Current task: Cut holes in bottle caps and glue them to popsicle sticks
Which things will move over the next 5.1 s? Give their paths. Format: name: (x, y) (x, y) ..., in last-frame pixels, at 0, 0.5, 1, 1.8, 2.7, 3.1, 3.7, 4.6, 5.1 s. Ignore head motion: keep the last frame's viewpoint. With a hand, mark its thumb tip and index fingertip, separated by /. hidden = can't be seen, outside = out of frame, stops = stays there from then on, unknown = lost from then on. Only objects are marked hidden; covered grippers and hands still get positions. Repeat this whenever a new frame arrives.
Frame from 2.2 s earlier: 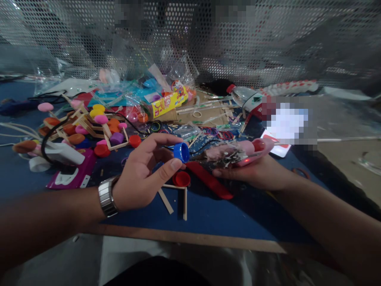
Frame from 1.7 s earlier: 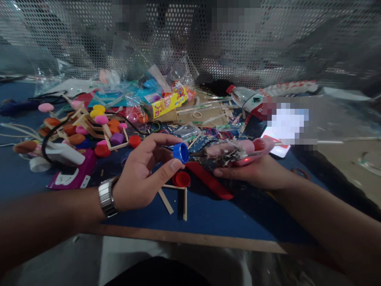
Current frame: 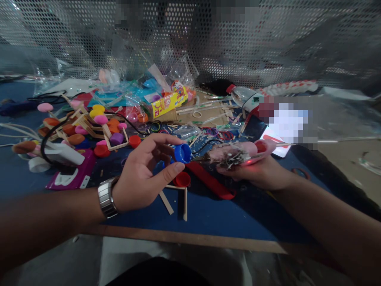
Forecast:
blue bottle cap: (183, 153) (183, 154) (184, 155) (184, 156) (185, 158) (185, 158) (183, 155) (186, 159) (186, 161)

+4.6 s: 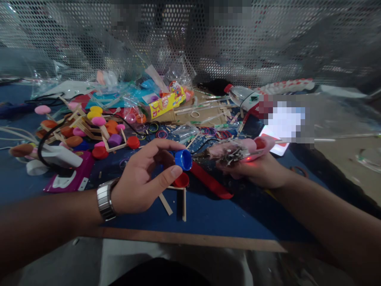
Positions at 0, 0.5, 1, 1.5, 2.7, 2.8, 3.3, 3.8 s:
blue bottle cap: (183, 160) (184, 161) (184, 164) (186, 165) (188, 170) stops
left hand: (181, 169)/(184, 150) (180, 170)/(184, 150) (180, 169)/(184, 153) (182, 169)/(186, 154) (188, 173)/(187, 162) stops

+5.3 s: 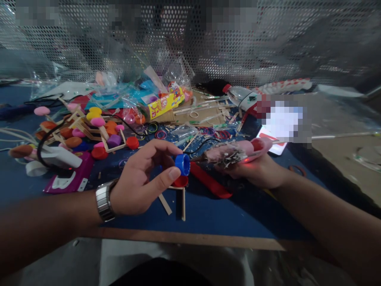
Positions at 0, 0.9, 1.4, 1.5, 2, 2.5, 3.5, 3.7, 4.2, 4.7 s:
pink hot glue gun: (238, 151) (211, 142) (199, 138) (192, 137) (166, 143) (175, 135) (233, 131) (234, 132) (238, 137) (247, 146)
blue bottle cap: (182, 164) (159, 134) (153, 134) (151, 132) (145, 130) (144, 130) (180, 155) (182, 155) (184, 156) (190, 163)
blue bottle cap: hidden (165, 159) hidden hidden hidden hidden (197, 153) (199, 152) (198, 157) (199, 163)
left hand: (179, 168)/(180, 154) (160, 135)/(154, 130) (152, 134)/(148, 129) (150, 133)/(146, 128) (149, 131)/(143, 127) (148, 130)/(143, 127) (180, 159)/(178, 146) (181, 160)/(179, 146) (185, 162)/(180, 150) (188, 172)/(185, 155)

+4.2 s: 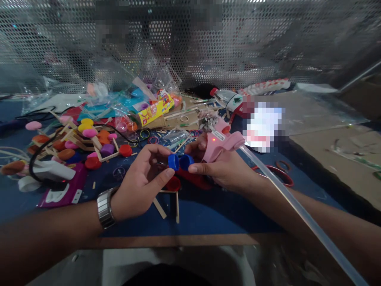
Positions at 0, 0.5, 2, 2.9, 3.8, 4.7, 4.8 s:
pink hot glue gun: (220, 141) (228, 149) (227, 151) (228, 150) (229, 151) (228, 156) (230, 157)
blue bottle cap: (173, 162) (179, 168) (181, 168) (181, 167) (181, 169) stops
blue bottle cap: (186, 162) (187, 168) (184, 167) (183, 166) (183, 168) stops
left hand: (174, 167)/(169, 157) (179, 177)/(175, 161) (175, 178)/(175, 165) (176, 176)/(180, 163) (179, 177)/(175, 173) stops
right hand: (185, 173)/(197, 152) (180, 181)/(197, 160) (181, 176)/(198, 161) (183, 178)/(206, 157) (181, 181)/(205, 160) stops

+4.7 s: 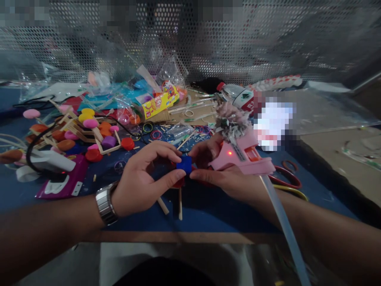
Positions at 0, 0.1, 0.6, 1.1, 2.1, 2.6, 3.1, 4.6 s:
pink hot glue gun: (240, 151) (242, 152) (240, 150) (235, 153) (241, 137) (205, 157) hidden (219, 140)
blue bottle cap: (185, 165) (185, 165) (185, 164) (185, 165) (172, 155) (163, 146) (161, 158) hidden
blue bottle cap: (188, 164) (188, 164) (189, 163) (190, 164) (173, 157) (165, 149) (162, 160) hidden
left hand: (185, 172)/(179, 164) (185, 173)/(179, 164) (184, 173)/(184, 161) (185, 173)/(188, 163) (170, 154)/(172, 145) (167, 151)/(166, 139) (163, 159)/(173, 156) (184, 182)/(173, 176)
right hand: (187, 175)/(212, 159) (188, 175)/(213, 158) (186, 172)/(210, 159) (187, 176)/(207, 160) (202, 147)/(217, 147) (188, 181)/(201, 167) unknown

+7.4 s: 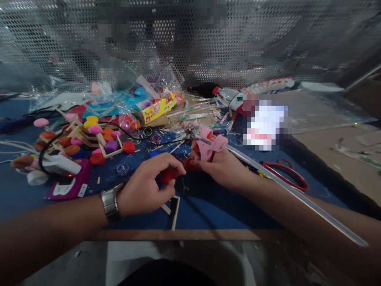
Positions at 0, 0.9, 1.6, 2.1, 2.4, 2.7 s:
pink hot glue gun: (207, 142) (209, 142) (219, 141) (219, 144) (220, 142) (227, 133)
red bottle cap: (170, 175) (172, 175) (158, 166) (154, 162) (154, 166) (157, 170)
left hand: (170, 181)/(184, 177) (172, 176)/(181, 174) (165, 171)/(166, 147) (176, 158)/(169, 159) (177, 163)/(168, 168) (174, 170)/(171, 171)
right hand: (190, 162)/(196, 160) (190, 155)/(192, 151) (202, 148)/(204, 159) (203, 154)/(209, 168) (201, 147)/(209, 161) (204, 133)/(209, 139)

